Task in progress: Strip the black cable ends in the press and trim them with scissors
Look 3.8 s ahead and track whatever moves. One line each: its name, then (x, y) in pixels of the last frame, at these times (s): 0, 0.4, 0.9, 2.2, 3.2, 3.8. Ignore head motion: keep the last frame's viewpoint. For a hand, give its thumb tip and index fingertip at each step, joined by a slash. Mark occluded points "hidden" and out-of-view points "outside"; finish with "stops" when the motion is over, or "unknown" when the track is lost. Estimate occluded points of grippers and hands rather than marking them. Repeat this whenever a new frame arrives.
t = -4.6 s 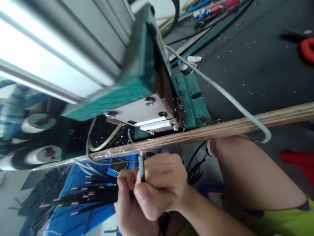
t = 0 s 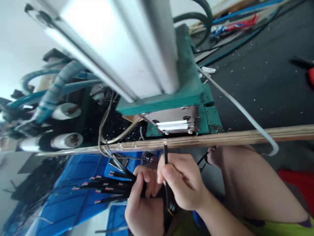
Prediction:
bundle of black cables: (123, 187) (119, 218) (126, 214) (134, 220) outside outside
red-handled scissors: (308, 71) (308, 71) (308, 71) outside outside outside
single black cable: (166, 157) (153, 200) hidden hidden hidden hidden
left hand: (141, 170)/(149, 184) (138, 200)/(149, 193) (149, 199)/(150, 202) (154, 220)/(163, 222) outside outside
right hand: (158, 167)/(160, 189) (144, 220)/(162, 234) (146, 224)/outside outside outside outside

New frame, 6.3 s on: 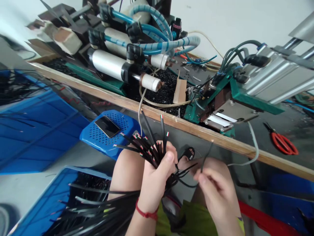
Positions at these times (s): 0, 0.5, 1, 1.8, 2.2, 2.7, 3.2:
bundle of black cables: (155, 156) (159, 158) (156, 157) (147, 151) (150, 153) (162, 162) (146, 159)
left hand: (174, 149)/(176, 154) (179, 152)/(179, 157) (174, 151)/(176, 161) (162, 140)/(164, 151) (168, 141)/(164, 149) (189, 158)/(180, 155) (170, 151)/(162, 156)
right hand: (193, 170)/(190, 183) (205, 162)/(205, 176) (181, 141)/(171, 143) (191, 153)/(185, 167) (220, 150)/(207, 153) (182, 161)/(174, 171) (187, 186)/(183, 182)

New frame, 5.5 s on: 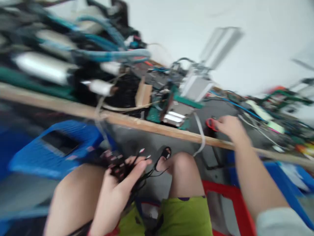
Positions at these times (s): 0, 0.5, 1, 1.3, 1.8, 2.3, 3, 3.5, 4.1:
bundle of black cables: hidden hidden (144, 164) (135, 173) (132, 177) (126, 175) (122, 178) stops
red-handled scissors: (211, 124) (221, 112) (224, 154) (181, 166) (176, 169) (168, 194) (164, 199) stops
right hand: (212, 122)/(215, 127) (220, 110)/(223, 110) (220, 147)/(213, 148) (170, 159)/(165, 159) (163, 160)/(160, 170) (153, 191)/(165, 217) (144, 198)/(164, 213) (146, 196)/(166, 220) (144, 200)/(166, 222)

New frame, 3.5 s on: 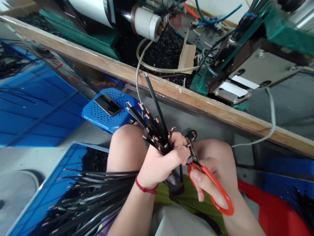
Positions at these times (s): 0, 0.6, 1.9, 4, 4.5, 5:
bundle of black cables: (161, 142) (161, 142) (153, 136) hidden hidden (176, 108)
red-handled scissors: (205, 178) (205, 178) (290, 116) (290, 75) stops
left hand: (199, 147)/(176, 163) (197, 148)/(176, 164) (187, 132)/(180, 146) unknown
right hand: (185, 169)/(200, 198) (182, 171)/(202, 200) (301, 114)/(303, 123) (229, 83)/(223, 101) (235, 77)/(223, 100) (230, 80)/(217, 103)

